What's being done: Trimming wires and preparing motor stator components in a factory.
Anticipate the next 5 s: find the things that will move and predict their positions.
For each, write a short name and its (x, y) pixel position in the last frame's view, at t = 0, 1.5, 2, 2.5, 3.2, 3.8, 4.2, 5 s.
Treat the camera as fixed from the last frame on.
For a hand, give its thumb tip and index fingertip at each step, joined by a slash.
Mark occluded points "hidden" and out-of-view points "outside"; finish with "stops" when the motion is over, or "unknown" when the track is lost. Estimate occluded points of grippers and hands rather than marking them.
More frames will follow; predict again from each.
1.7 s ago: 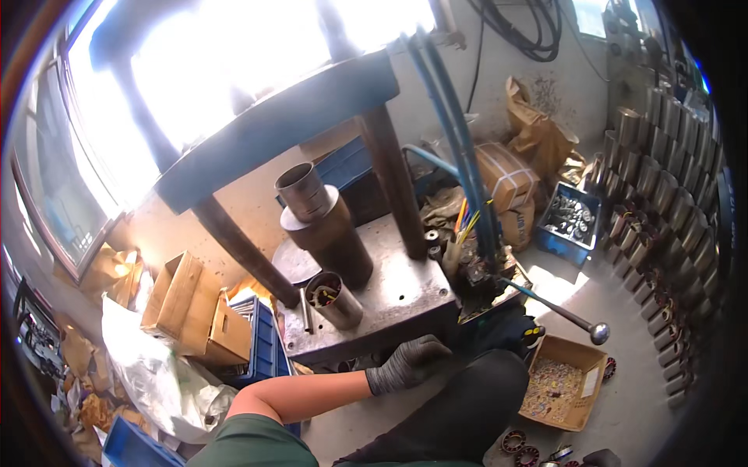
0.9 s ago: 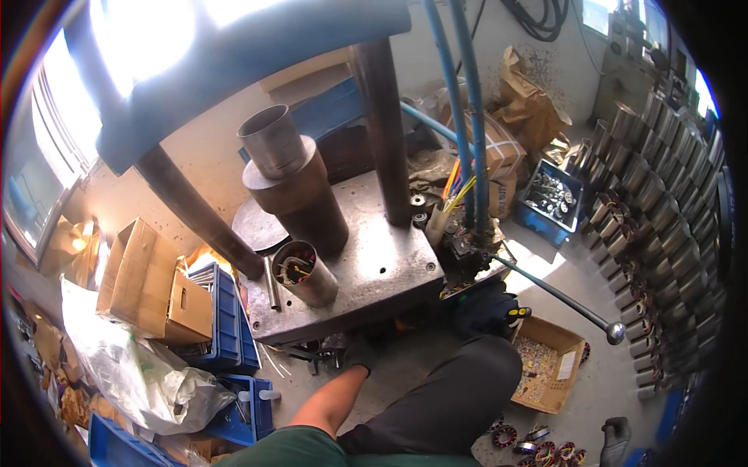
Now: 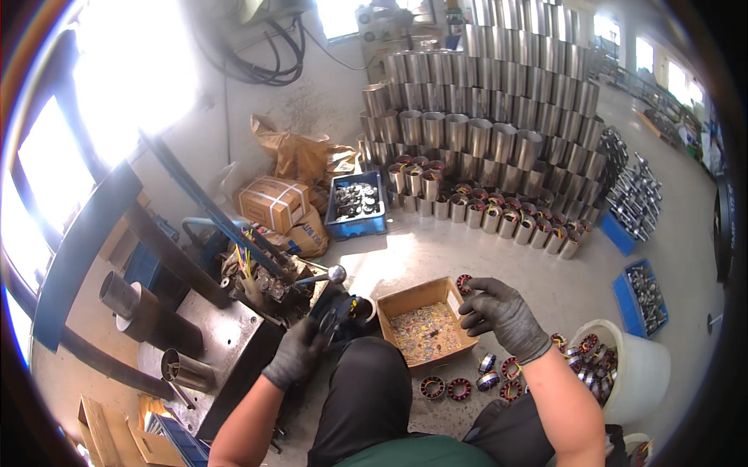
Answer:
metal scissors with black handles: hidden (529, 271) (526, 272) (514, 274) (521, 279) (519, 291) (506, 292) (508, 292)
copper-wound stator with colored wires: hidden hidden hidden hidden (454, 286) (481, 291) (472, 304) (477, 305)
left hand: (325, 336)/(320, 331) (498, 355)/(507, 339) (470, 383)/(475, 372) (430, 391)/(430, 382) (470, 306)/(453, 271) (484, 309)/(479, 268) (473, 305)/(476, 281) (449, 262)/(456, 269)
right hand: (478, 301)/(470, 287) (518, 269)/(521, 273) (506, 270)/(514, 267) (496, 270)/(508, 263) (516, 277)/(511, 280) (496, 300)/(500, 294) (487, 297)/(494, 293) (493, 296)/(493, 296)

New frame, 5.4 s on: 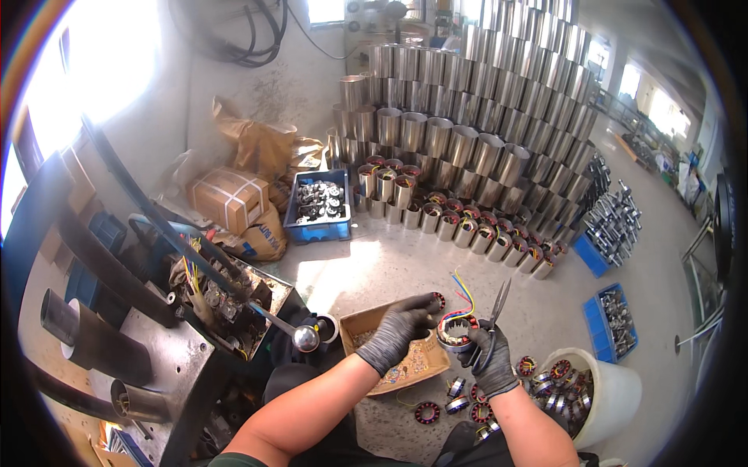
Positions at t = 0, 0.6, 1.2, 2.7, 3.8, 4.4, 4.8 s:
metal scissors with black handles: (491, 326) (467, 339) hidden (460, 359) (437, 374) (430, 382) (425, 387)
copper-wound stator with colored wires: (457, 333) (435, 339) hidden (416, 362) (409, 363) (403, 365) (406, 370)
left hand: (428, 309)/(429, 297) (428, 294)/(435, 298) (402, 274)/(403, 277) (430, 345)/(430, 349) (420, 342)/(420, 342) (415, 353)/(415, 353) (417, 354)/(417, 355)
right hand: (472, 329)/(469, 325) (448, 342)/(456, 335) (397, 393)/(393, 387) (438, 372)/(447, 354) (426, 383)/(425, 386) (418, 389)/(417, 382) (416, 396)/(415, 396)

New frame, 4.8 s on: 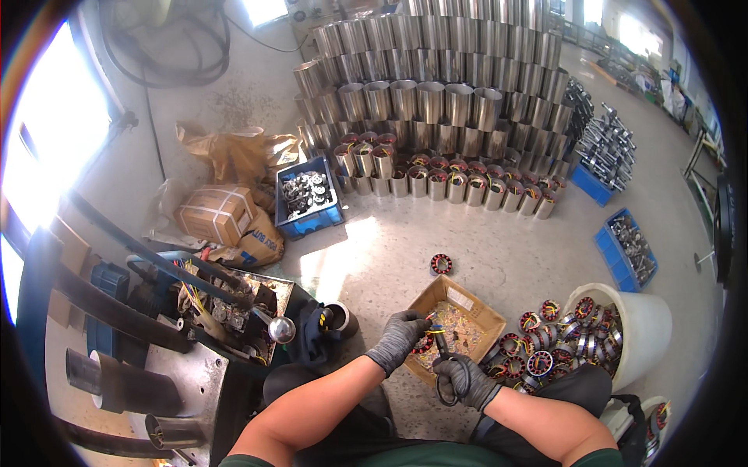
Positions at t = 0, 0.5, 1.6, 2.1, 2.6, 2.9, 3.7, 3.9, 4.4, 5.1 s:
metal scissors with black handles: (444, 355) (453, 362) (500, 300) (513, 308) hidden hidden (547, 279) (495, 302) (491, 311) (480, 317)
copper-wound stator with colored wires: (421, 341) (424, 344) (300, 360) (324, 409) hidden hidden hidden hidden hidden hidden
copper-wound stator with colored wires: hidden hidden hidden hidden hidden hidden (514, 279) (460, 320) (457, 321) (455, 332)
left hand: (428, 322)/(429, 323) (434, 329)/(431, 331) (309, 366)/(308, 356) (318, 398)/(318, 393) (318, 318)/(316, 300) (434, 298)/(434, 299) (471, 308)/(461, 300) (458, 322)/(457, 307) (456, 328)/(442, 302) (446, 327)/(445, 302)
right hand: (437, 366)/(435, 366) (438, 357)/(436, 342) (492, 302)/(492, 293) (505, 308)/(500, 313) (502, 348)/(509, 351) (507, 357)/(512, 359) (523, 287)/(537, 274) (478, 310)/(482, 295) (465, 325)/(477, 305) (453, 325)/(468, 309)

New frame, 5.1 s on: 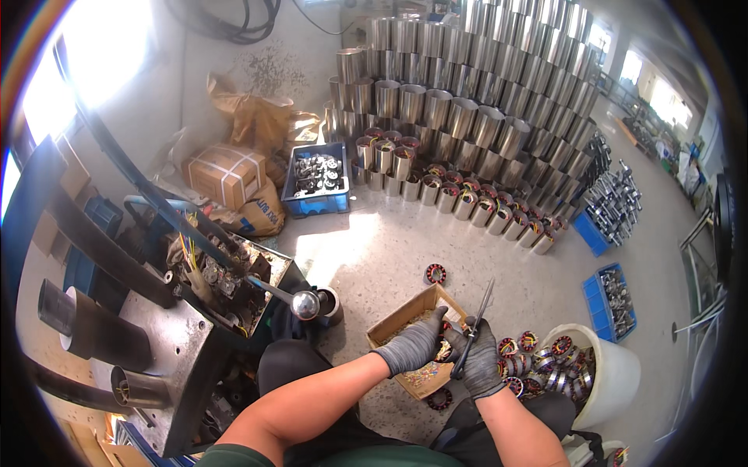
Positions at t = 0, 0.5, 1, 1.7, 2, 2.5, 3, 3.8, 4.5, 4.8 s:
metal scissors with black handles: (473, 330) (467, 332) (497, 321) (481, 320) (485, 319) (447, 343) (442, 349) (443, 351) (463, 337) (459, 346)
copper-wound stator with colored wires: (445, 340) (440, 336) (462, 327) (418, 339) (421, 342) (418, 336) (419, 338) (418, 348) (417, 351) (422, 358)
left hand: (437, 334)/(440, 310) (431, 336)/(435, 314) (441, 335)/(451, 322) (431, 325)/(435, 329) (431, 329)/(435, 329) (427, 319)/(431, 315) (423, 319)/(427, 321) (423, 334)/(436, 328) (425, 342)/(433, 335) (430, 354)/(434, 348)
right hand: (447, 333)/(463, 321) (441, 338)/(458, 323) (485, 316)/(471, 312) (458, 327)/(467, 313) (459, 333)/(475, 308) (440, 351)/(434, 346) (435, 357)/(429, 361) (435, 362)/(431, 353) (447, 345)/(453, 331) (440, 347)/(453, 323)

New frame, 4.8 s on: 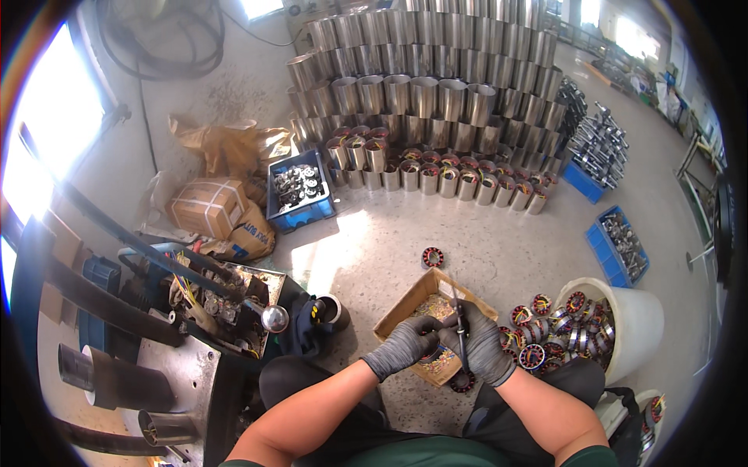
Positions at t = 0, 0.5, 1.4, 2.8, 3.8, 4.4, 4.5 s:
metal scissors with black handles: (462, 327) (460, 311) (445, 335) (534, 281) (577, 258) (572, 250) (570, 252)
copper-wound stator with colored wires: (429, 346) (431, 353) (424, 339) (301, 413) hidden hidden hidden
left hand: (437, 340)/(440, 333) (444, 342)/(446, 339) (431, 324)/(432, 321) (305, 395)/(306, 392) (400, 235)/(399, 229) (389, 250)/(393, 245) (391, 256)/(393, 251)
right hand: (443, 332)/(451, 305) (446, 323)/(448, 305) (439, 346)/(438, 345) (532, 270)/(522, 269) (581, 256)/(560, 248) (568, 247)/(558, 245) (568, 250)/(557, 247)

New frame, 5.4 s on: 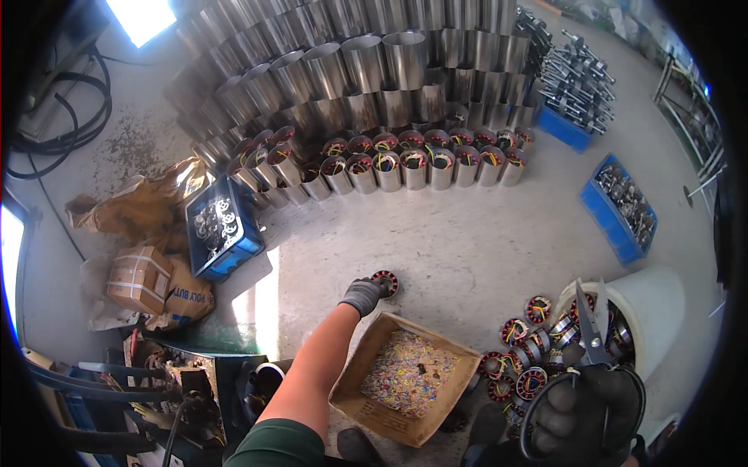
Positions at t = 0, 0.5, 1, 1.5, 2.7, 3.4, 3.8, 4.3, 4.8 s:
metal scissors with black handles: (594, 362) (539, 399) (456, 407) (441, 410) (461, 379) (442, 404) (439, 410) (450, 404) (418, 425)
copper-wound stator with colored wires: (383, 284) (337, 298) (376, 439) (395, 417) (416, 404) (382, 433) (383, 441) (385, 435) (366, 443)
left hand: (373, 297)/(385, 286) (348, 310)/(334, 289) (364, 448)/(374, 404) (390, 409)/(380, 386) (405, 424)/(400, 399) (387, 417)/(397, 411) (384, 421)/(394, 421) (400, 428)/(397, 417) (355, 418)/(370, 414)
right hand: (608, 367)/(569, 368) (533, 413)/(518, 382) (407, 443)/(431, 393) (407, 424)/(427, 399) (436, 390)/(449, 364) (420, 418)/(430, 390) (414, 426)/(424, 395) (426, 418)/(436, 392) (405, 442)/(406, 413)

